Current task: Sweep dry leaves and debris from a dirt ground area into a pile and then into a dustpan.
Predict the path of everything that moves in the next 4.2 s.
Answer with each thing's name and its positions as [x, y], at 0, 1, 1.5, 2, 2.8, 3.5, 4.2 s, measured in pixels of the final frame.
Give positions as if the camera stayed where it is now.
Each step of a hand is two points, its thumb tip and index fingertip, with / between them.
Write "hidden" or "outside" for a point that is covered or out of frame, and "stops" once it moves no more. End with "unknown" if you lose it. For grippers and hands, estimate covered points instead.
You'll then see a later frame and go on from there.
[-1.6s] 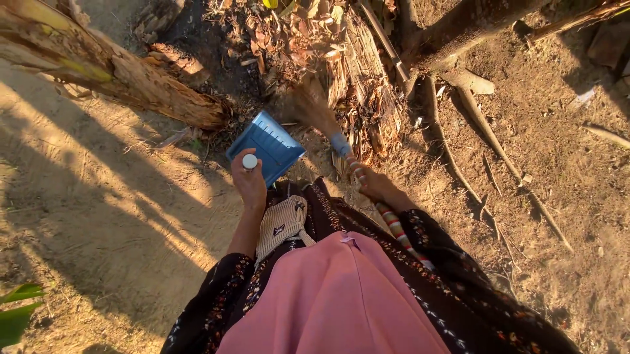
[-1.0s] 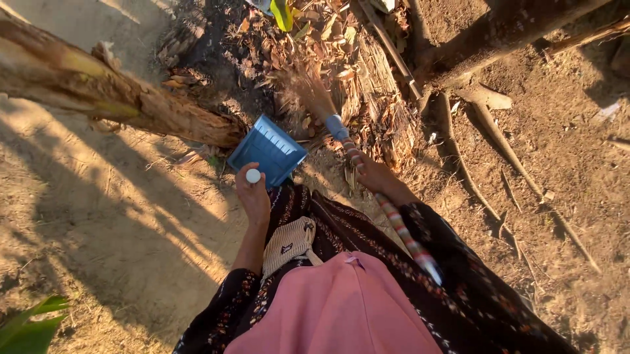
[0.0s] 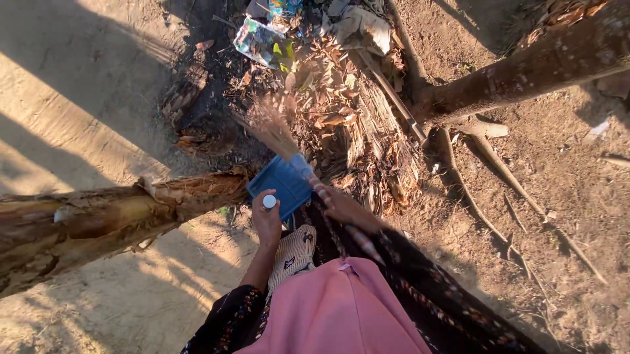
blue long-handled dustpan: [282, 186] [314, 189] [321, 190] [323, 179] [308, 170] [318, 171] [319, 172]
stick broom with striped handle: [301, 166] [367, 183] [383, 183] [372, 179] [374, 184] [357, 186] [368, 174]
left hand: [278, 200]/[275, 192] [296, 202]/[292, 195] [312, 197]/[308, 190] [310, 182]/[307, 173] [301, 172]/[299, 162] [307, 171]/[306, 162] [300, 170]/[301, 161]
right hand: [325, 214]/[323, 184] [397, 250]/[396, 216] [409, 249]/[411, 217] [391, 254]/[396, 222] [363, 259]/[387, 229] [348, 244]/[366, 218] [352, 238]/[368, 215]

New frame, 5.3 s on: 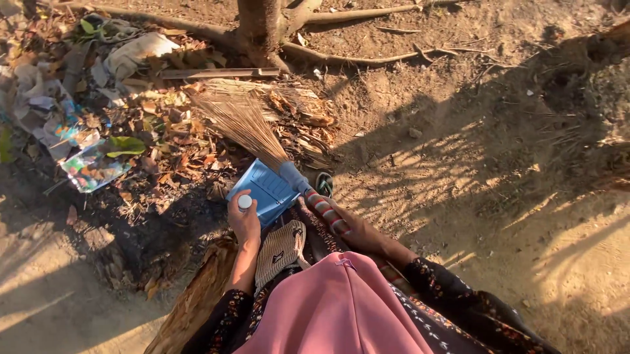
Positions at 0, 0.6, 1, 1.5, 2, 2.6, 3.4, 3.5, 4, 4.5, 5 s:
blue long-handled dustpan: [265, 192] [309, 159] [363, 116] [382, 92] [359, 64] [353, 44] [350, 51] [350, 48] [349, 56] [358, 50] [390, 28]
stick broom with striped handle: [293, 177] [375, 157] [439, 135] [439, 121] [374, 58] [376, 52] [404, 42] [400, 45] [409, 48] [432, 46] [455, 47]
left hand: [254, 200]/[250, 193] [301, 163]/[297, 157] [344, 127]/[338, 119] [364, 101]/[360, 90] [348, 73]/[343, 64] [346, 65]/[339, 57] [345, 74]/[339, 66] [346, 71]/[340, 63] [345, 77]/[337, 70] [354, 68]/[348, 59] [385, 51]/[380, 41]
right hand: [337, 231]/[330, 200] [392, 220]/[399, 191] [444, 191]/[452, 171] [447, 174]/[454, 155] [403, 98]/[398, 84] [410, 90]/[404, 73] [430, 74]/[418, 74] [433, 78]/[425, 68] [441, 83]/[434, 68] [457, 77]/[450, 69] [483, 79]/[473, 73]

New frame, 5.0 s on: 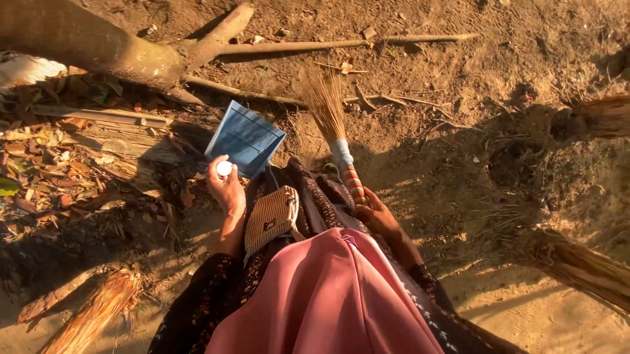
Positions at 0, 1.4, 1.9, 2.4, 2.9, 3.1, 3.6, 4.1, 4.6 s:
blue long-handled dustpan: [245, 139] [280, 187] [257, 204] [259, 208] [260, 223] [258, 219] [257, 229] [248, 250] [256, 270]
stick broom with striped handle: [341, 153] [392, 160] [370, 142] [385, 186] [387, 187] [370, 204] [345, 198] [340, 203] [328, 205]
left hand: [236, 165]/[226, 158] [268, 207]/[257, 203] [255, 226]/[246, 221] [255, 236]/[246, 231] [255, 241]/[247, 236] [255, 242]/[246, 237] [251, 250]/[244, 246] [252, 271]/[241, 269] [262, 301]/[253, 302]
right hand: [356, 202]/[356, 185] [409, 203]/[409, 189] [385, 183]/[390, 178] [393, 223]/[393, 208] [395, 225]/[392, 214] [398, 248]/[390, 227] [371, 234]/[365, 217] [371, 233]/[364, 221] [363, 225]/[349, 209]

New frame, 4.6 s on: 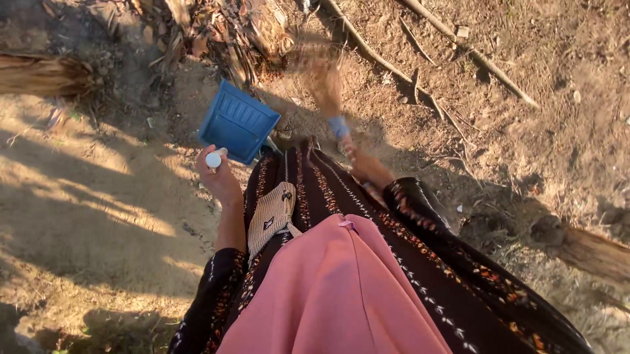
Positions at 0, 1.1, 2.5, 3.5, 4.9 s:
blue long-handled dustpan: [239, 122] [201, 181] [161, 217] [149, 216] [128, 187]
stick broom with striped handle: [339, 127] [304, 172] [242, 174] [176, 177] [172, 128]
left hand: [223, 154]/[214, 147] [199, 207]/[189, 200] [170, 235]/[158, 231] [167, 233]/[154, 236] [148, 209]/[135, 214]
right hand: [356, 166]/[353, 146] [326, 213]/[321, 210] [264, 215]/[263, 194] [226, 181]/[206, 167] [216, 133]/[199, 119]

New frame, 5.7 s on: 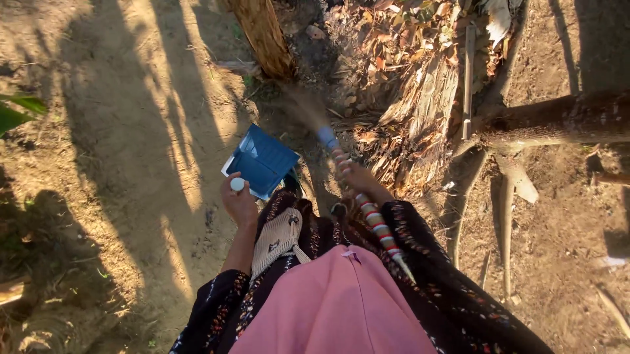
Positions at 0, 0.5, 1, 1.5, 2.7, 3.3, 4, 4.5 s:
blue long-handled dustpan: [261, 161] [254, 116] [266, 106] [276, 102] [285, 120] [295, 113] [318, 127] [365, 154]
stick broom with striped handle: [327, 138] [316, 88] [333, 81] [363, 81] [391, 121] [382, 140] [419, 129] [423, 152]
left hand: [248, 182]/[240, 175] [237, 144]/[231, 135] [250, 130]/[246, 120] [255, 128]/[251, 118] [274, 138]/[273, 128] [284, 138]/[283, 129] [307, 141]/[306, 132] [337, 154]/[337, 144]
right hand: [344, 187]/[344, 176] [324, 135]/[329, 125] [330, 136]/[340, 121] [352, 139]/[368, 125] [382, 192]/[399, 168] [373, 209]/[393, 185] [388, 201]/[401, 193] [389, 221]/[403, 205]

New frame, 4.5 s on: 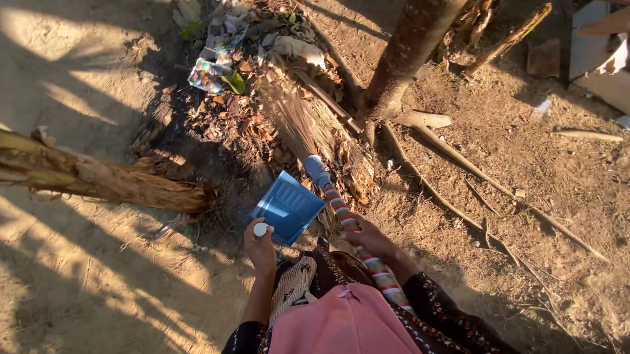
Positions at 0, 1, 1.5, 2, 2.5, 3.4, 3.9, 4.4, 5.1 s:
blue long-handled dustpan: [287, 207] [333, 200] [390, 228] [463, 260] [519, 304] [613, 253] outside outside outside
stick broom with striped handle: [318, 171] [376, 222] [405, 268] [496, 341] outside [606, 353] outside outside outside
left hand: [268, 226]/[262, 220] [318, 200]/[319, 192] [371, 205]/[375, 200] [470, 222]/[465, 216] [536, 254]/[534, 245] [598, 235]/[594, 231] outside outside outside
right hand: [343, 237]/[345, 215] [359, 251]/[351, 252] [380, 280]/[371, 286] [456, 337]/[450, 340] [473, 353]/outside [572, 343]/[563, 346] outside outside outside

